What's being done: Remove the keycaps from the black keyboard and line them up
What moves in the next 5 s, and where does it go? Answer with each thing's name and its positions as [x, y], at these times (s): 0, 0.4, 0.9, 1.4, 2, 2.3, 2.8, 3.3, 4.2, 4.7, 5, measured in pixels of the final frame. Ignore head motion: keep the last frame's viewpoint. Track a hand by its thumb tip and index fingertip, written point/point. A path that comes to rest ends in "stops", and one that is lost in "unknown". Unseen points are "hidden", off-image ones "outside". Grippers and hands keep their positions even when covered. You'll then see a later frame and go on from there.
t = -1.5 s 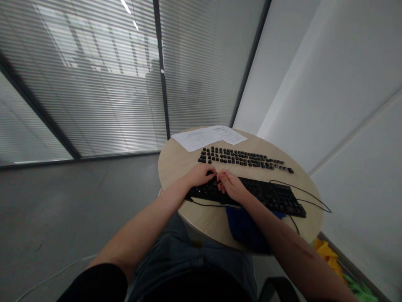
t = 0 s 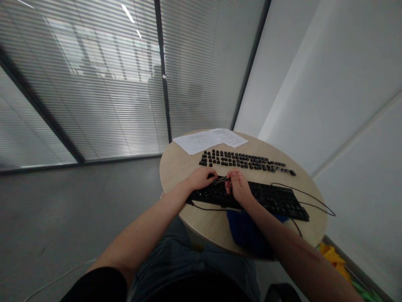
keycap puller: [224, 180] [227, 175] [225, 176] [233, 171] stops
black keycap: [215, 184] [218, 176] [217, 176] [216, 157] [216, 164] stops
left hand: [214, 178]/[217, 179] [216, 176]/[219, 174] [217, 180]/[218, 177] [216, 163]/[217, 162] [214, 167]/[215, 166] [214, 166]/[214, 165] [211, 164]/[213, 162] [211, 165]/[213, 162] [212, 166]/[216, 167] stops
right hand: [230, 171]/[227, 178] [232, 168]/[230, 174] [229, 169]/[227, 175] [239, 164]/[234, 170] stops

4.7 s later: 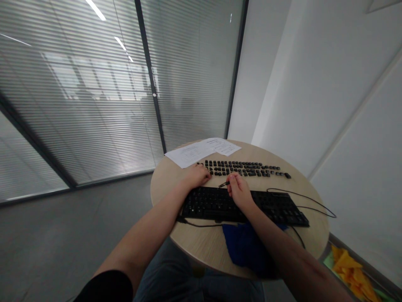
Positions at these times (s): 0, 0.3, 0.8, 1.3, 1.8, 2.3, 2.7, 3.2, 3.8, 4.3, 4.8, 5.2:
keycap puller: [225, 184] [225, 184] [225, 184] [224, 184] [224, 185] [224, 185] [217, 196] [216, 199] [214, 203] [217, 197] [224, 185] [225, 182]
black keycap: hidden hidden hidden hidden hidden hidden hidden hidden hidden [211, 203] [216, 189] [218, 185]
left hand: [208, 178]/[209, 180] [207, 178]/[210, 178] [208, 178]/[211, 175] [207, 178]/[210, 177] [200, 163]/[201, 164] [194, 164]/[193, 170] [200, 170]/[199, 176] [207, 177]/[205, 183] [211, 178]/[206, 184] [210, 179]/[206, 185] [213, 176]/[206, 182] [219, 184]/[219, 182]
right hand: [229, 175]/[228, 182] [229, 174]/[227, 182] [229, 175]/[227, 183] [228, 175]/[226, 183] [228, 176]/[225, 184] [226, 176]/[226, 184] [217, 185]/[218, 193] [216, 187]/[217, 195] [210, 199]/[212, 205] [220, 186]/[220, 195] [228, 177]/[227, 184] [230, 174]/[228, 181]

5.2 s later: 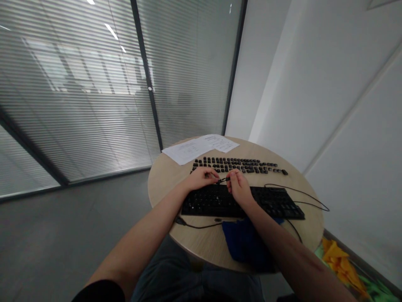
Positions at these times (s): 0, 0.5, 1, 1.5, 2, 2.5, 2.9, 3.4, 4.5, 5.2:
keycap puller: [224, 180] [224, 179] [229, 177] [229, 178] [228, 178] [228, 178] [227, 179] [224, 181] [222, 189] [221, 191]
black keycap: [217, 182] [217, 182] [209, 162] [214, 174] [212, 173] [211, 172] [211, 173] hidden hidden hidden
left hand: [218, 181]/[218, 179] [217, 184]/[217, 182] [210, 163]/[210, 162] [214, 176]/[214, 175] [213, 176]/[213, 174] [211, 174]/[213, 172] [206, 162]/[207, 162] [217, 179]/[217, 181] [217, 182]/[212, 186] [218, 182]/[214, 186]
right hand: [230, 171]/[228, 178] [229, 171]/[227, 179] [235, 167]/[232, 175] [235, 167]/[231, 175] [235, 168]/[231, 176] [235, 168]/[231, 176] [233, 169]/[230, 177] [225, 175]/[226, 179] [220, 181]/[221, 186] [220, 181]/[222, 188]

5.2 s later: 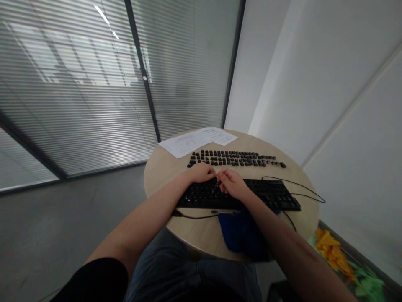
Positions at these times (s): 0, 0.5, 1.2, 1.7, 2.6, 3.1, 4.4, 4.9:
right hand: [217, 173]/[218, 180] [216, 175]/[218, 181] [215, 175]/[218, 184] [212, 180]/[216, 187] [213, 177]/[216, 185] stops

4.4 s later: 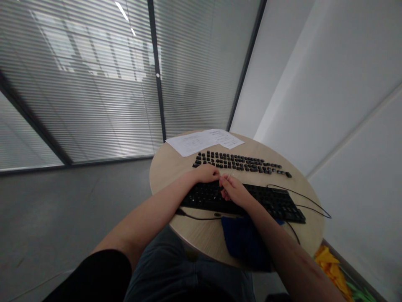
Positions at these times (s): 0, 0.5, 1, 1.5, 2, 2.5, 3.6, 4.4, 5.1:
keycap puller: [221, 190] [221, 190] [221, 190] [221, 190] [222, 189] [221, 191] [232, 180] [232, 175] [238, 173]
black keycap: hidden hidden hidden hidden hidden hidden [226, 183] [226, 176] [192, 136]
left hand: [219, 177]/[216, 180] [218, 177]/[216, 180] [218, 177]/[216, 180] [218, 177]/[216, 180] [218, 177]/[216, 180] [218, 177]/[216, 180] [216, 160]/[214, 165] [225, 179]/[226, 176] [193, 139]/[192, 136]
right hand: [219, 178]/[221, 186] [218, 178]/[221, 185] [218, 178]/[221, 186] [219, 178]/[221, 185] [221, 176]/[223, 184] [218, 183]/[221, 190] [235, 170]/[235, 178] [237, 166]/[237, 173] [244, 163]/[242, 172]

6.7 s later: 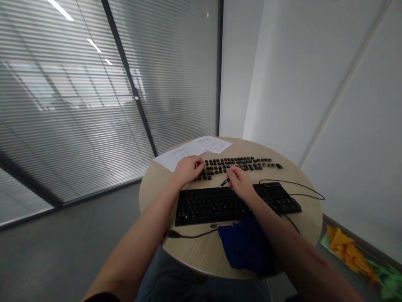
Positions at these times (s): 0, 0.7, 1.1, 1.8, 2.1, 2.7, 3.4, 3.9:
keycap puller: [225, 181] [218, 198] [217, 201] [219, 200] [219, 198] [223, 183] [220, 180] [230, 174]
black keycap: hidden hidden hidden hidden hidden [218, 188] [213, 183] [210, 175]
left hand: [205, 165]/[203, 168] [218, 192]/[211, 194] [217, 192]/[211, 194] [214, 191]/[211, 195] [216, 192]/[211, 194] [216, 187]/[214, 188] [214, 185]/[215, 185] [208, 177]/[208, 175]
right hand: [225, 169]/[228, 178] [215, 187]/[220, 194] [213, 195]/[219, 198] [214, 200]/[219, 205] [215, 194]/[221, 198] [223, 175]/[227, 180] [221, 176]/[223, 180] [231, 168]/[231, 173]

